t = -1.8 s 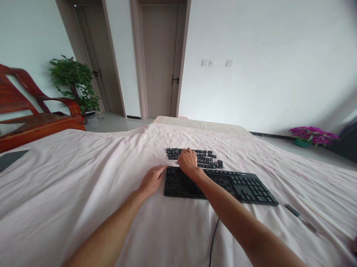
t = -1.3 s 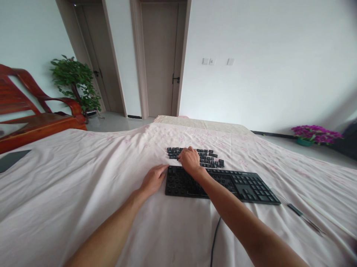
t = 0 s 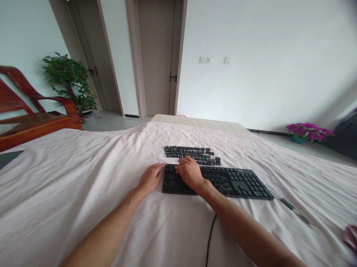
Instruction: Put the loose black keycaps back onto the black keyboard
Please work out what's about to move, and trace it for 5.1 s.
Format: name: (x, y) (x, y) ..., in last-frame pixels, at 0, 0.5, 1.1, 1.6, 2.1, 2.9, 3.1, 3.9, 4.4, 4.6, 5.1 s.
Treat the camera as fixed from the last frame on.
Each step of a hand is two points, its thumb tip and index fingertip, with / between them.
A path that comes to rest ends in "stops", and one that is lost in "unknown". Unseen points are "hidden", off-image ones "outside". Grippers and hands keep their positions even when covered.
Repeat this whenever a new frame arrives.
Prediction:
right hand: (177, 170)/(177, 172) (177, 169)/(177, 169) (177, 169)/(177, 173) (179, 173)/(177, 174) (185, 166)/(179, 167) (181, 159)/(181, 160) (181, 158)/(180, 158) (184, 169)/(183, 169) (180, 171)/(180, 172) (180, 171)/(182, 174) (186, 177)/(180, 174)

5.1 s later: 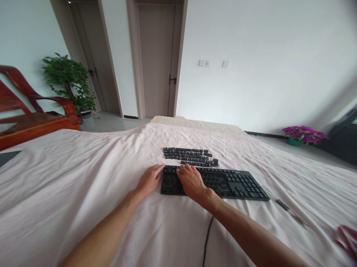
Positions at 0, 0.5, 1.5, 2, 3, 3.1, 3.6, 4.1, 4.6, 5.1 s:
left hand: (159, 174)/(166, 165) (158, 175)/(166, 165) (159, 174)/(166, 165) (159, 174)/(166, 165) (159, 174)/(166, 165) (159, 174)/(166, 165) (158, 175)/(165, 165) (161, 173)/(166, 166) (164, 158)/(169, 159) (167, 162)/(172, 162)
right hand: (184, 178)/(178, 175) (185, 158)/(185, 161) (184, 169)/(183, 170) (182, 173)/(184, 175) (193, 166)/(186, 165) (192, 162)/(189, 162) (187, 161)/(188, 162) (188, 161)/(188, 162) (188, 172)/(188, 172) (187, 173)/(189, 176)

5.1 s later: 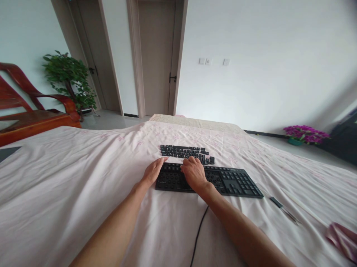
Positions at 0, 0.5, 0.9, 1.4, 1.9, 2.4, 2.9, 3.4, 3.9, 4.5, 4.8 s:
black keycap: hidden hidden (185, 160) (186, 160) (186, 158) (186, 166) stops
right hand: (182, 169)/(184, 172) (184, 173)/(182, 172) (191, 164)/(185, 165) (187, 157)/(188, 159) (186, 158)/(187, 159) (187, 170)/(188, 172) (186, 169)/(188, 173) (186, 170)/(187, 173) (187, 170)/(188, 173) (189, 174)/(186, 172) (196, 160)/(192, 160)

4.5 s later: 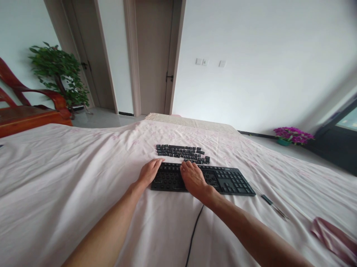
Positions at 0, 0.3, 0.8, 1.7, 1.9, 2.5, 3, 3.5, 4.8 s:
left hand: (160, 160)/(165, 160) (160, 161)/(165, 160) (161, 160)/(165, 160) (161, 161)/(165, 160) (161, 161)/(165, 160) (161, 161)/(165, 160) (161, 161)/(165, 160) (161, 161)/(165, 160) (196, 178)/(191, 163)
right hand: (185, 174)/(182, 171) (193, 160)/(188, 160) (186, 158)/(187, 160) (187, 169)/(187, 171) (186, 170)/(187, 171) (186, 170)/(187, 172) (189, 173)/(187, 174) (210, 167)/(202, 164) (217, 175)/(219, 166)

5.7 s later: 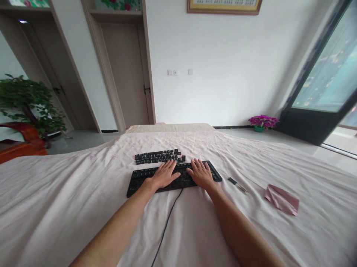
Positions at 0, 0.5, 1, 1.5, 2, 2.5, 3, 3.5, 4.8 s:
left hand: (180, 174)/(176, 162) (159, 173)/(157, 164) (145, 169)/(145, 163) (133, 167)/(137, 164) (135, 167)/(139, 163) stops
right hand: (189, 170)/(192, 161) (188, 170)/(192, 160) (188, 166)/(189, 160) (167, 158)/(167, 160) (165, 162)/(166, 161) (165, 163)/(165, 162) (164, 163)/(164, 163) (164, 162)/(163, 161) (164, 171)/(165, 171)

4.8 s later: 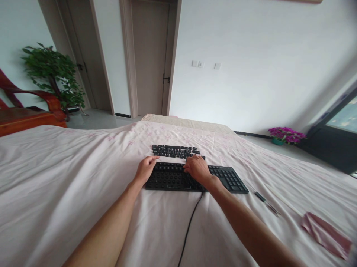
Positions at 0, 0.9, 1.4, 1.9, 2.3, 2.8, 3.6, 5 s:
right hand: (185, 169)/(186, 170) (193, 163)/(188, 162) (189, 159)/(188, 160) (188, 161)/(187, 161) (189, 161)/(188, 159) (189, 170)/(189, 167) (190, 169)/(188, 171) (192, 159)/(191, 161)

